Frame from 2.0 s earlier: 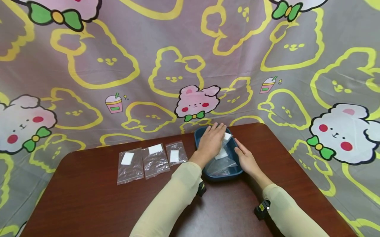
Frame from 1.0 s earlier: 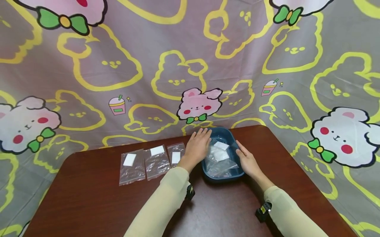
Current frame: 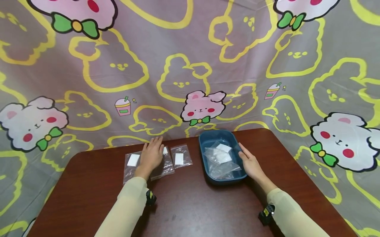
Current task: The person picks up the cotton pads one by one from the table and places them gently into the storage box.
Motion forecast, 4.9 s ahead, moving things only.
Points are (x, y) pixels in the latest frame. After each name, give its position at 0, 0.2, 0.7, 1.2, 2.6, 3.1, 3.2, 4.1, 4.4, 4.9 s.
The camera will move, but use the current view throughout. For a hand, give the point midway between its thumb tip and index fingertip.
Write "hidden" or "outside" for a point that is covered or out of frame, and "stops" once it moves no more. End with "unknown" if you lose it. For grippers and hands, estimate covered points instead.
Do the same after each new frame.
cotton pad in clear bag: (131, 168) (131, 168) (131, 168) (131, 168) (139, 164) (139, 164) (139, 164) (135, 166) (132, 163) (128, 155)
left hand: (162, 141) (151, 144) (139, 147) (142, 151) (142, 158) (140, 158) (139, 158) (138, 156) (135, 151) (133, 139)

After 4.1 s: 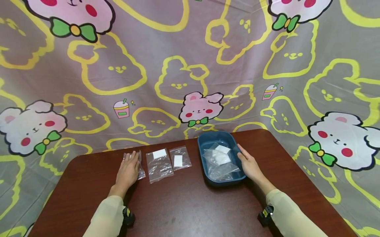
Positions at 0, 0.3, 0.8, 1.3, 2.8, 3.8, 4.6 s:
cotton pad in clear bag: (135, 165) (133, 161) (130, 151) (125, 145) (156, 137) (191, 136) (217, 138)
left hand: (137, 158) (134, 153) (132, 141) (128, 133) (160, 128) (195, 127) (221, 131)

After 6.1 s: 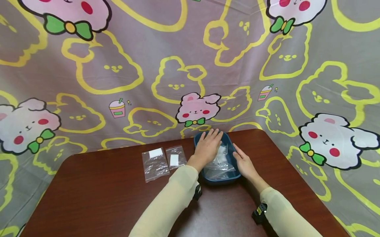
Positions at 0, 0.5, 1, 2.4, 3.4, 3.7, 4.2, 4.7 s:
left hand: (222, 138) (203, 138) (178, 143) (160, 155) (157, 155) stops

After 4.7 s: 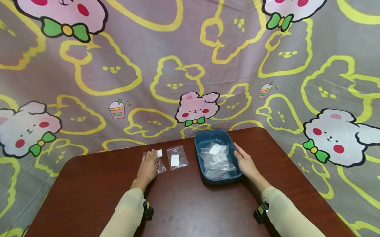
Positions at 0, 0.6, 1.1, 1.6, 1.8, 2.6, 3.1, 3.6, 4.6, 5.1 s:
cotton pad in clear bag: (157, 163) (156, 158) (150, 151) (145, 146) (144, 146) (158, 143) (177, 141) (197, 140) (219, 142) (221, 145)
left hand: (156, 156) (154, 150) (148, 142) (142, 137) (142, 137) (156, 134) (177, 132) (196, 131) (216, 132) (219, 134)

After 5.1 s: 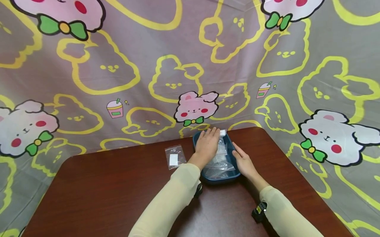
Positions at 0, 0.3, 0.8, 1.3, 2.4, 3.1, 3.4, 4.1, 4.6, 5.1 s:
cotton pad in clear bag: (220, 145) (221, 146) (222, 152) (215, 155) stops
left hand: (218, 134) (219, 135) (221, 139) (219, 140) (183, 142) (182, 151) (181, 152) (180, 152) (177, 154) (174, 154)

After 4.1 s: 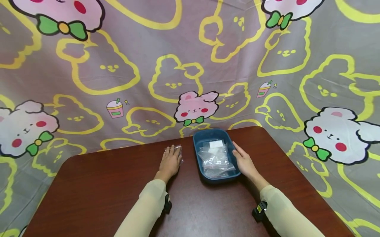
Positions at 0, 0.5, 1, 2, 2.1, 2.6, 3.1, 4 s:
cotton pad in small clear bag: (178, 155) (176, 154) (176, 154) (166, 143) (165, 142) (161, 137) (162, 137) (195, 138)
left hand: (180, 152) (177, 154) (174, 153) (164, 137) (164, 135) (161, 127) (162, 127) (194, 128)

